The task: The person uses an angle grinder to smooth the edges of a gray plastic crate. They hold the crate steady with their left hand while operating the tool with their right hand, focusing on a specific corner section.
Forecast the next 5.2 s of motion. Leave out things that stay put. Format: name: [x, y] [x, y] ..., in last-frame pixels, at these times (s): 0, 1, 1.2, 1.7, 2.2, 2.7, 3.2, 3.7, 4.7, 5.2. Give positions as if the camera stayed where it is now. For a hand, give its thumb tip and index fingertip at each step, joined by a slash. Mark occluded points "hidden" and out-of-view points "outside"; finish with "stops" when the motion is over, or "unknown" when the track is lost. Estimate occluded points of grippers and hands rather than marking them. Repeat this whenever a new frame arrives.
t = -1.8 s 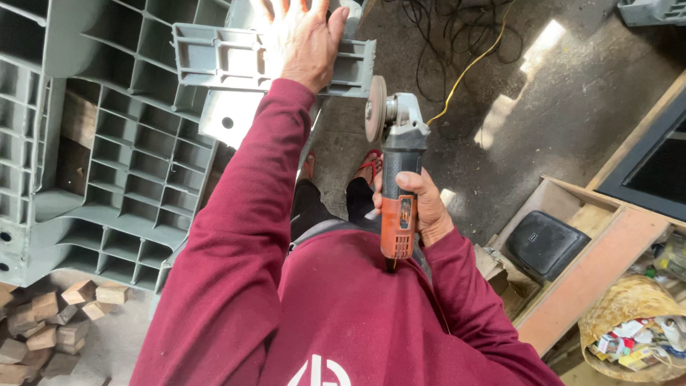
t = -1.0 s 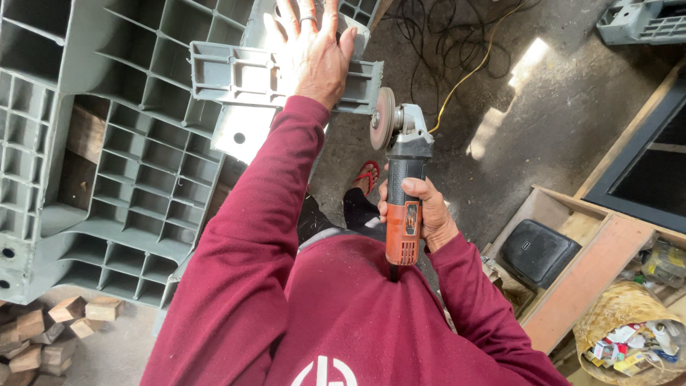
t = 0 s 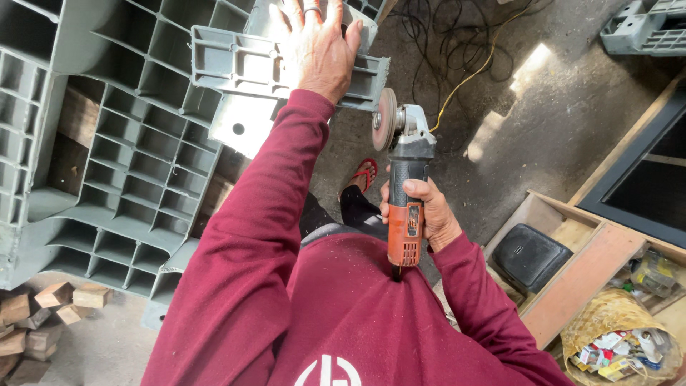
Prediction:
orange and black angle grinder: [407, 180] [408, 186] [416, 175] [412, 158] [413, 153] [414, 156] [415, 160] [411, 173] [411, 152] [407, 153]
left hand: [358, 22]/outside [356, 21]/outside [353, 22]/outside [348, 27]/outside [350, 28]/outside [350, 28]/outside [350, 26]/outside [350, 26]/outside [349, 37]/outside [349, 38]/outside
right hand: [408, 183]/[390, 168] [406, 189]/[390, 181] [422, 178]/[397, 165] [419, 159]/[393, 150] [419, 154]/[394, 145] [419, 156]/[395, 147] [417, 163]/[395, 155] [415, 175]/[392, 164] [407, 155]/[394, 152] [400, 160]/[390, 161]

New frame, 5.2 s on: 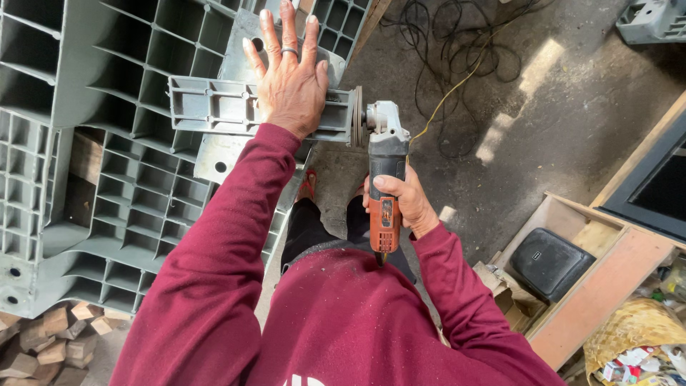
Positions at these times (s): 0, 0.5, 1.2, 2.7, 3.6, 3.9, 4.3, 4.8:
right hand: [378, 180]/[372, 179] [377, 174]/[375, 164] [376, 178]/[374, 163] [374, 171]/[372, 156] [381, 168]/[376, 156] [372, 167]/[368, 157] stops

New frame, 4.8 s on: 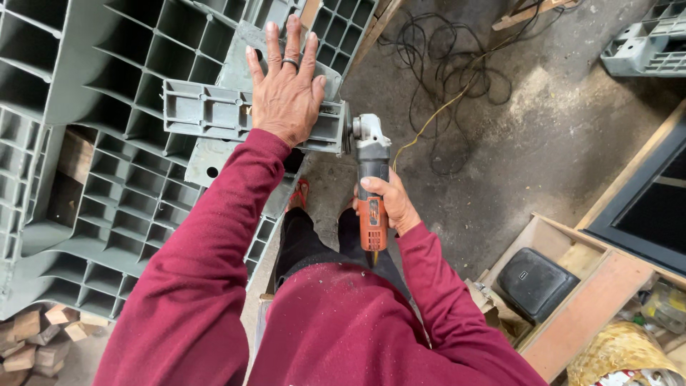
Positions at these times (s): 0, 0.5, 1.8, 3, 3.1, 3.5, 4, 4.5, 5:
orange and black angle grinder: [373, 177] [381, 195] [378, 185] [377, 184] [378, 188] [376, 175] [383, 180] [378, 211] [374, 220]
gray ribbed plastic crate piece: [254, 116] [253, 111] [253, 115] [253, 117] [253, 115] [251, 110] [254, 114] [251, 105] [252, 101]
left hand: [321, 78]/[311, 34] [319, 74]/[307, 31] [318, 78]/[307, 34] [322, 76]/[312, 33] [322, 77]/[311, 34] [321, 74]/[311, 31] [321, 72]/[309, 27] [323, 66]/[308, 30] [320, 60]/[305, 23]
right hand: [368, 181]/[365, 173] [376, 202]/[369, 191] [378, 192]/[368, 186] [372, 184]/[365, 178] [373, 184]/[365, 177] [372, 184]/[364, 176] [378, 186]/[371, 178] [376, 216]/[366, 211] [379, 222]/[356, 208]

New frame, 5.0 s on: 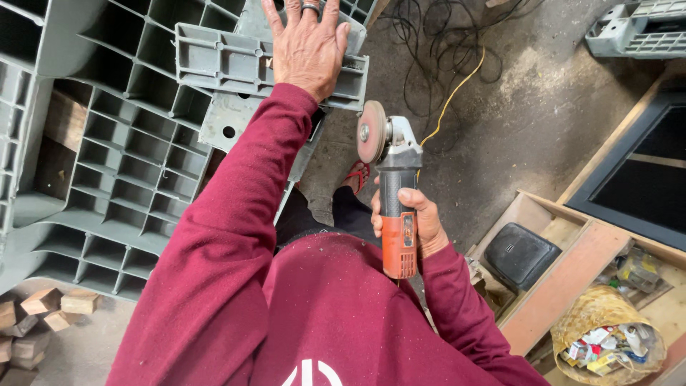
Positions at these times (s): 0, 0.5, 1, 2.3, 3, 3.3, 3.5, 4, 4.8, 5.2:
orange and black angle grinder: [398, 191] [396, 182] [395, 171] [387, 186] [382, 179] [380, 178] [376, 178] [376, 180] [372, 175] [369, 167]
right hand: [405, 191]/[377, 180] [401, 182]/[378, 173] [400, 171]/[378, 163] [386, 189]/[374, 184] [379, 187]/[368, 172] [378, 186]/[367, 170] [375, 183]/[365, 170] [373, 180]/[364, 166] [370, 177]/[362, 166] [368, 170]/[359, 156]

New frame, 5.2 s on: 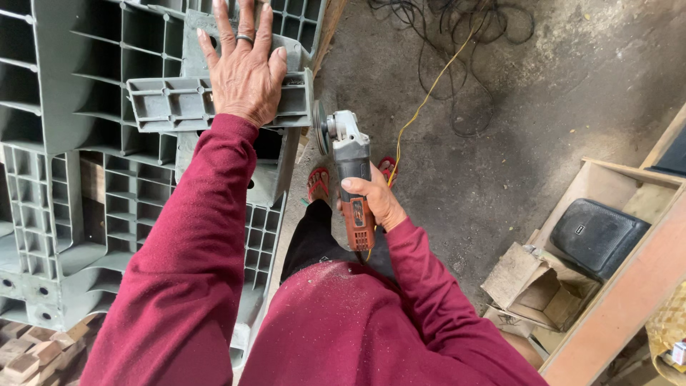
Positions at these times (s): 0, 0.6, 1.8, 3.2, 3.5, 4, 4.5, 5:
orange and black angle grinder: [353, 176] [371, 182] [404, 193] [380, 176] [380, 175] [378, 165] [380, 171] [378, 162]
gray ribbed plastic crate piece: [221, 102] [225, 106] [255, 55] [246, 112] stops
left hand: [283, 50]/[265, 3] [282, 54]/[261, 4] [267, 75]/[264, 61] [303, 75]/[290, 78] [303, 75]/[289, 78] [304, 77]/[290, 80] stops
right hand: [348, 181]/[343, 166] [365, 186]/[363, 176] [403, 197]/[392, 195] [376, 180]/[368, 165] [375, 181]/[369, 170] [375, 179]/[369, 171] [374, 176]/[368, 163] [372, 173]/[367, 167]

